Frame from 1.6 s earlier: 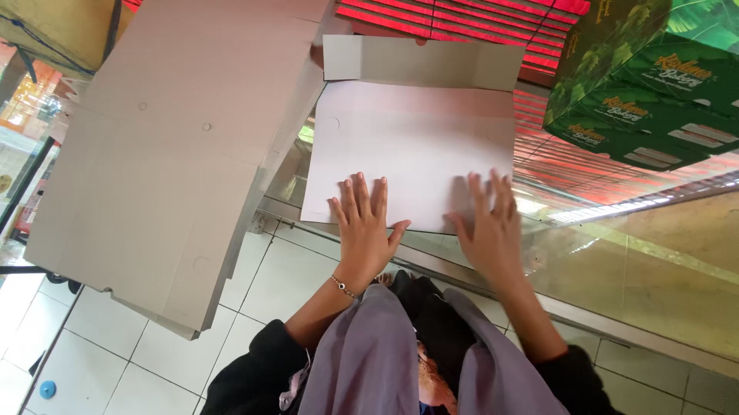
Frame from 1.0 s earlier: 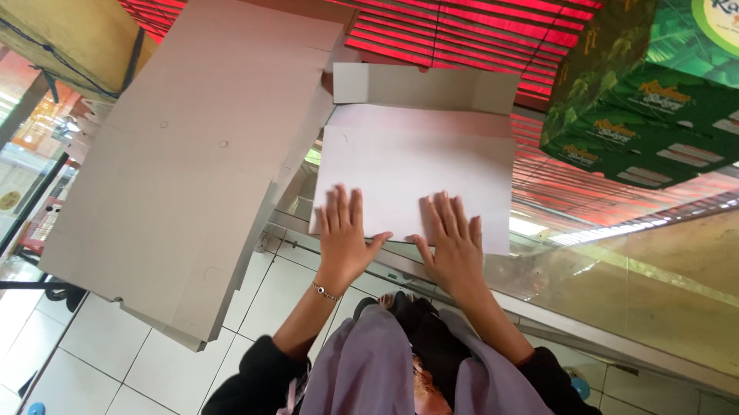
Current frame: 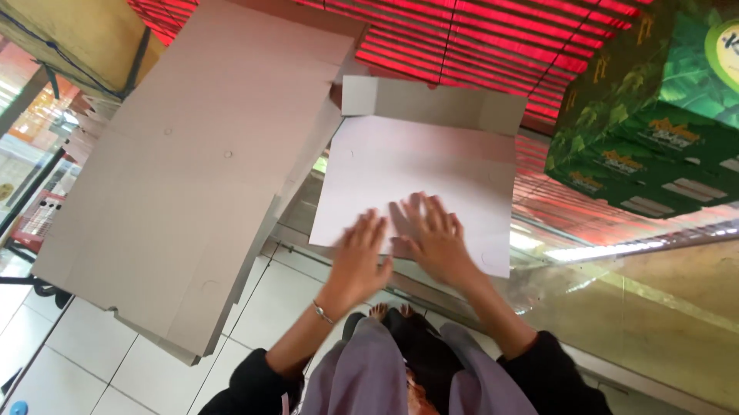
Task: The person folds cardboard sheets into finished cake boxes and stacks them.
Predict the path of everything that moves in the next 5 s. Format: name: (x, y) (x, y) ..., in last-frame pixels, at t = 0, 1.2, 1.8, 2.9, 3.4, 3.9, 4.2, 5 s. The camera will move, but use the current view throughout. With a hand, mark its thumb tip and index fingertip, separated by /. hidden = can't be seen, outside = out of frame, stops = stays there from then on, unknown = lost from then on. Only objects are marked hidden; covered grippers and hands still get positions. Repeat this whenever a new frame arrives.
green-printed cardboard cake box with plain grey inside: (420, 181) (421, 197) (428, 190) (418, 194) (416, 206) (417, 235) stops
left hand: (389, 256)/(381, 216) (295, 189)/(313, 185) (337, 165)/(338, 144) (324, 154)/(329, 140) (400, 212)/(391, 178) (389, 260)/(393, 242) (370, 316)/(363, 302) (400, 256)/(384, 210)
right hand: (404, 237)/(407, 201) (441, 172)/(448, 132) (454, 360)/(442, 344) (465, 51)/(477, 6) (462, 80)/(449, 78) (458, 281)/(425, 239) (434, 295)/(427, 236) (426, 250)/(427, 209)

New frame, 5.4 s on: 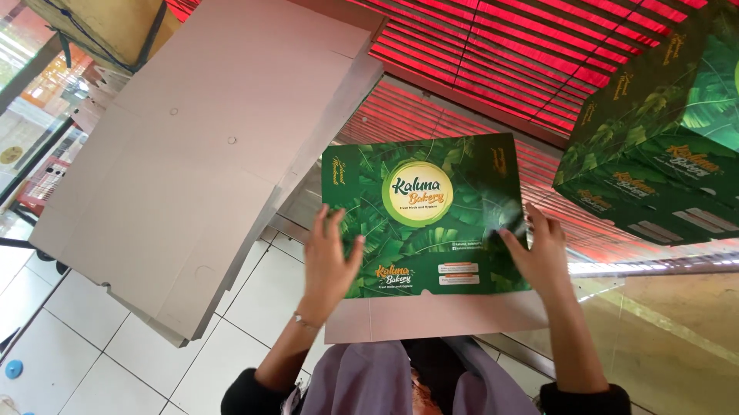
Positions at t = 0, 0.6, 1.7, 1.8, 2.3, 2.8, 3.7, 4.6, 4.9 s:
green-printed cardboard cake box with plain grey inside: (425, 233) (435, 192) (445, 186) (447, 190) (452, 189) stops
left hand: (362, 237)/(343, 210) (261, 97)/(302, 82) (346, 248)/(342, 246) (343, 250)/(341, 246) (376, 271)/(366, 256) (381, 275)/(371, 255) (385, 282)/(367, 258) (395, 276)/(378, 249) (395, 274)/(378, 249)
right hand: (498, 234)/(522, 204) (649, 93)/(596, 81) (352, 322)/(358, 312) (367, 301)/(376, 293) (398, 269)/(401, 259) (415, 289)/(410, 257) (406, 292)/(405, 260) (414, 282)/(408, 250) (410, 278)/(405, 247)

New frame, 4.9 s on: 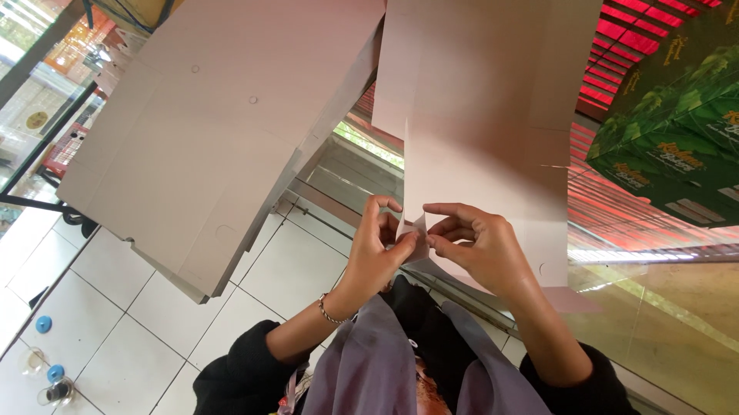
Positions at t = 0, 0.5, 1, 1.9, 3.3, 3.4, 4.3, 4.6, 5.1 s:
green-printed cardboard cake box with plain grey inside: (480, 150) (481, 149) (485, 149) (496, 154) (490, 159) (490, 158) (493, 161) (477, 152) (469, 152)
left hand: (414, 236)/(398, 210) (416, 237)/(403, 212) (424, 244)/(407, 220) (424, 250)/(410, 229) (416, 259)/(393, 229) (416, 260)/(394, 229) (406, 253)/(394, 232) (370, 223)/(364, 203) (472, 325)/(482, 295)
right hand: (431, 239)/(426, 209) (437, 246)/(438, 220) (442, 259)/(449, 231) (441, 263)/(439, 264) (421, 250)/(421, 253) (422, 250)/(421, 253) (413, 254)/(407, 245) (485, 229)/(482, 210) (506, 278)/(514, 278)

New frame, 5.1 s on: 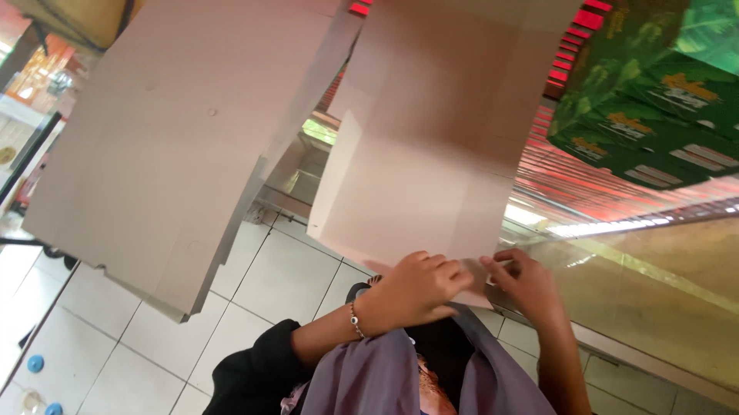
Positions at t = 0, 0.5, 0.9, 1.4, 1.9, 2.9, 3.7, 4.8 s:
green-printed cardboard cake box with plain grey inside: (436, 141) (440, 138) (436, 136) (432, 137) (432, 139) (431, 145) (439, 149) (457, 163)
left hand: (454, 313)/(460, 282) (440, 264)/(433, 254) (436, 254)/(437, 226) (427, 272)/(444, 226) (436, 272)/(454, 233) (443, 264)/(436, 262) (406, 207)/(398, 184) (371, 186)/(363, 191)
right hand: (487, 262)/(496, 261) (480, 255)/(477, 257) (460, 247)/(474, 239) (450, 247)/(465, 239) (455, 247)/(471, 241) (447, 267)/(469, 248) (482, 271)/(502, 251) (343, 139)/(362, 131)

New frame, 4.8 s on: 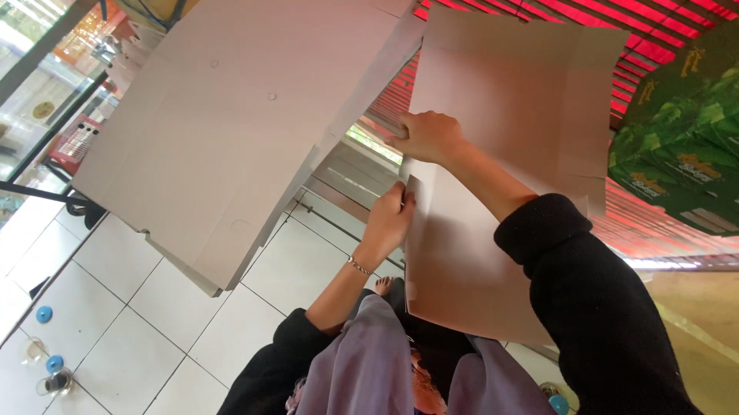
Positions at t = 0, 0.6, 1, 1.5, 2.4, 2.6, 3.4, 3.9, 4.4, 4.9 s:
green-printed cardboard cake box with plain grey inside: (502, 184) (495, 202) (491, 197) stops
left hand: (413, 195)/(403, 200) (399, 203)/(392, 211) (397, 198)/(395, 203) (400, 200)/(401, 202) (416, 205)/(415, 212) (413, 204)/(412, 211) (417, 215)/(410, 211) (428, 232)/(404, 200) (424, 230)/(402, 208) (426, 232)/(402, 215)
right hand: (389, 145)/(408, 140) (453, 170)/(461, 167) (421, 195)/(429, 189) (420, 217)/(428, 197) (436, 210)/(435, 195) (430, 219)/(429, 205) (436, 210)/(430, 203) (428, 211)/(421, 209) (427, 209)/(419, 210) (423, 215)/(422, 216)

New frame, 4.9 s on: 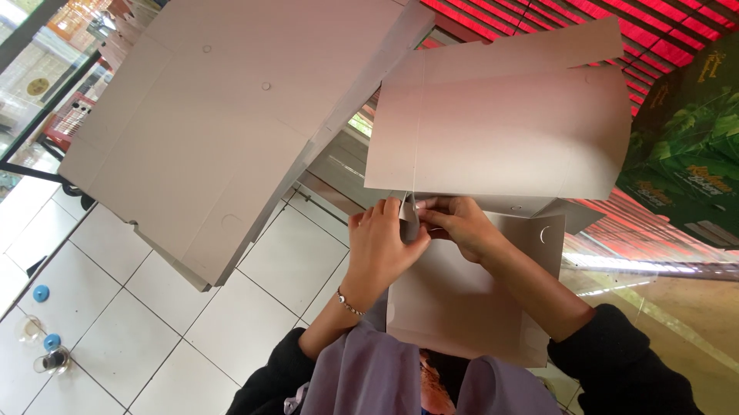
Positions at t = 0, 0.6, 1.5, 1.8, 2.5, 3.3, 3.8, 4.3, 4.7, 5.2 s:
green-printed cardboard cake box with plain grey inside: (491, 198) (492, 198) (487, 196) (488, 194) (506, 215) (498, 175) (478, 156) (460, 153) (457, 145) (502, 138)
left hand: (424, 230)/(400, 211) (414, 224)/(400, 210) (403, 195)/(400, 198) (412, 193)/(407, 191) (421, 217)/(422, 209) (422, 155)/(421, 140) (570, 191)/(532, 179) (528, 146)/(521, 141) (513, 130)/(510, 126) (537, 173)/(542, 165)
right hand: (422, 211)/(420, 212) (421, 211)/(418, 209) (425, 220)/(423, 216) (542, 204)/(596, 180) (564, 257)/(598, 240) (563, 222)/(598, 216) (550, 189)/(573, 190) (535, 204)/(550, 182) (551, 201)/(562, 198) (558, 184)/(548, 188)

